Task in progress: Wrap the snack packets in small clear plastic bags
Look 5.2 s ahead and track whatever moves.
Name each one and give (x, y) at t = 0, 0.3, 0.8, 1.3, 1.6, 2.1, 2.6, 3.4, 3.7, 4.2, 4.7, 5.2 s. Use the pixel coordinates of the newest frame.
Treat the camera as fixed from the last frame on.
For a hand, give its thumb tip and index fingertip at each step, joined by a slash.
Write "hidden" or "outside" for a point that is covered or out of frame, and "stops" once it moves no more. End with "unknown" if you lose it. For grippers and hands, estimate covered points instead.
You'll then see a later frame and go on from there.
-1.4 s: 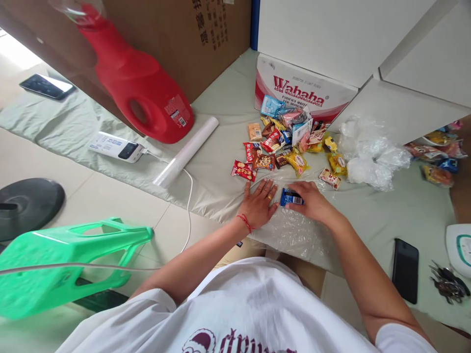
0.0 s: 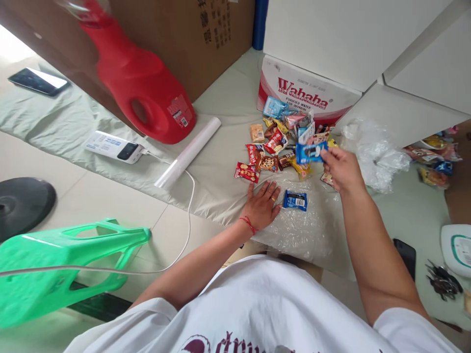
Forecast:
blue snack packet: (295, 201) (295, 201) (295, 201) (295, 201) (295, 201) (295, 204) (297, 212) (299, 212) (299, 212) (296, 211) (305, 208) (297, 212)
blue snack packet: (311, 152) (301, 201) (294, 197) (301, 190) (297, 191) (295, 198) (300, 211) (302, 211) (302, 211) (299, 210) (307, 206) (300, 212)
left hand: (281, 205)/(282, 189) (281, 205)/(282, 189) (281, 206)/(283, 189) (282, 206)/(283, 189) (282, 205)/(283, 189) (282, 205)/(282, 188) (281, 205)/(282, 188) (276, 202)/(276, 184) (271, 201)/(266, 178) (250, 196)/(254, 203) (299, 222)/(304, 224) (253, 224)/(268, 223)
right hand: (320, 149)/(316, 157) (307, 200)/(306, 204) (298, 197)/(295, 196) (312, 200)/(301, 182) (301, 199)/(290, 186) (297, 209)/(294, 195) (299, 220)/(297, 205) (310, 184)/(307, 185) (314, 210)/(307, 210) (302, 226)/(290, 224) (302, 225)/(292, 222) (298, 250)/(291, 226)

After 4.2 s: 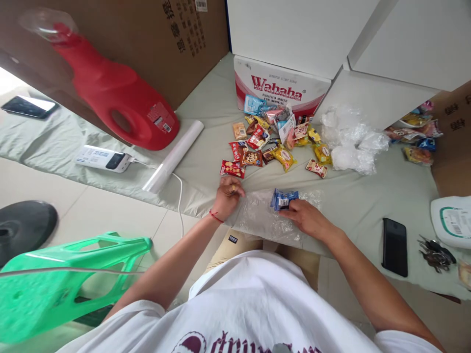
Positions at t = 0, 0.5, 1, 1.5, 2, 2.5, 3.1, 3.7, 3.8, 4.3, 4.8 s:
clear plastic wrap sheet: (276, 213) (286, 216) (282, 213) (288, 213) (283, 213) (283, 207) (286, 208) (286, 209) (286, 209) (286, 209) (279, 205)
left hand: (236, 191)/(241, 197) (282, 209)/(288, 211) (241, 217)/(255, 215) (287, 208)/(285, 210) (275, 202)/(283, 207) (282, 205)/(277, 201) (278, 203)/(284, 197) (278, 201)/(285, 191) (278, 200)/(286, 194) (279, 199)/(286, 195) (275, 198)/(282, 191)
right hand: (289, 214)/(278, 214) (288, 213)/(280, 212) (285, 237)/(279, 215) (286, 229)/(280, 216) (285, 189)/(280, 191) (303, 196)/(290, 188) (293, 229)/(286, 217) (286, 235)/(290, 216) (290, 227)/(291, 211) (302, 228)/(299, 212) (284, 188)/(281, 187)

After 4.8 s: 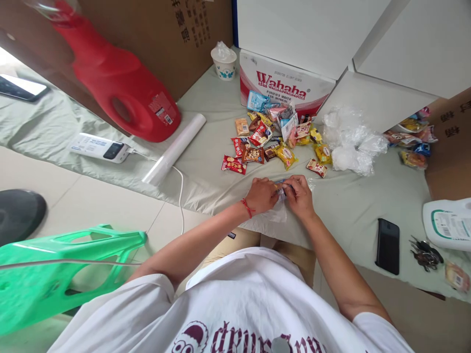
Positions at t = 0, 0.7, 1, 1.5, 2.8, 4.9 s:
blue snack packet: (284, 190) (274, 190) (276, 192) (278, 192) (284, 191) hidden
blue snack packet: (285, 190) (275, 190) (277, 192) (279, 192) (285, 191) hidden
clear plastic wrap sheet: (280, 202) (273, 192) (277, 194) (282, 195) (287, 197) hidden
left hand: (276, 195)/(282, 189) (246, 181)/(245, 178) (265, 182)/(259, 165) (262, 188)/(261, 187) (285, 196)/(282, 181) (223, 119)/(222, 116)
right hand: (286, 185)/(282, 185) (283, 187)/(280, 188) (282, 187)/(279, 188) (294, 187)/(288, 180) (293, 203)/(290, 203) (359, 172)/(358, 171)

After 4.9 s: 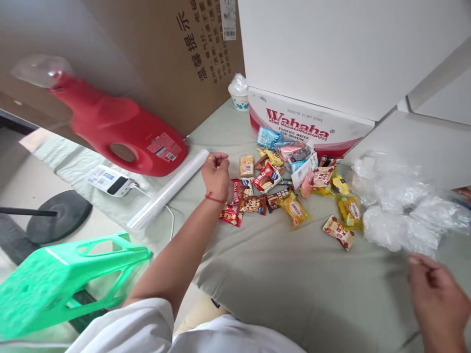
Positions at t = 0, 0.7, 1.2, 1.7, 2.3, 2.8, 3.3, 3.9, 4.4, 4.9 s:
red snack packet: (231, 215) (236, 242) (246, 261) (229, 272) (229, 278) stops
left hand: (224, 160)/(224, 157) (236, 250)/(241, 237) (246, 272)/(253, 267) (222, 263)/(222, 256) (216, 265)/(217, 259) (194, 291)/(195, 291) (213, 307)/(218, 312) (279, 334)/(286, 280) (273, 308)/(271, 299) (288, 314)/(278, 302)
right hand: (413, 259)/(411, 251) (336, 267)/(336, 260) (324, 274)/(321, 266) unknown

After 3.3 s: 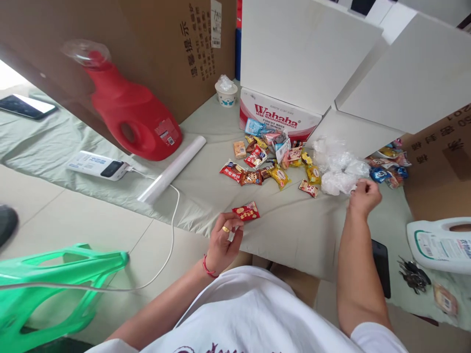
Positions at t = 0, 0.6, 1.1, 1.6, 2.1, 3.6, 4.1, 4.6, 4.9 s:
clear plastic wrap sheet: hidden (290, 231) (287, 231) (291, 232) (294, 235) (300, 225) (298, 227) (297, 217) (291, 204)
left hand: (239, 227)/(244, 226) (284, 225)/(280, 212) (278, 218)/(273, 222) (286, 223)/(278, 224) (281, 223)/(279, 222) (267, 207)/(262, 213) (277, 212)/(273, 226) (261, 217)/(259, 203) (270, 211)/(269, 207)

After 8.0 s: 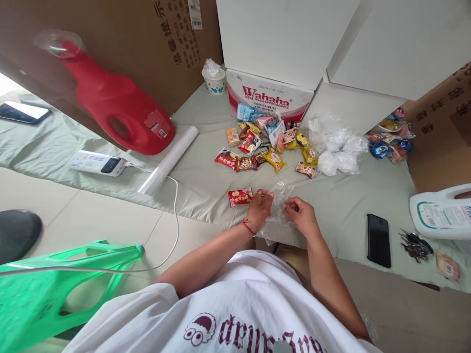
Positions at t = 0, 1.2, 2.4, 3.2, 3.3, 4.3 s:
clear plastic wrap sheet: (279, 206) (290, 197) (290, 196) (301, 211) (300, 207) (284, 210)
yellow snack packet: (274, 159) (274, 159) (274, 159) (274, 159) (274, 159) (295, 158)
left hand: (277, 194)/(271, 196) (258, 176)/(263, 185) (265, 178)/(266, 186) (283, 202)/(288, 206) (279, 197)/(283, 198) (265, 200)/(269, 185)
right hand: (283, 205)/(285, 204) (320, 209)/(322, 212) (280, 213)/(279, 194) (274, 229)/(269, 230) (270, 232)/(261, 229) (294, 162)/(296, 157)

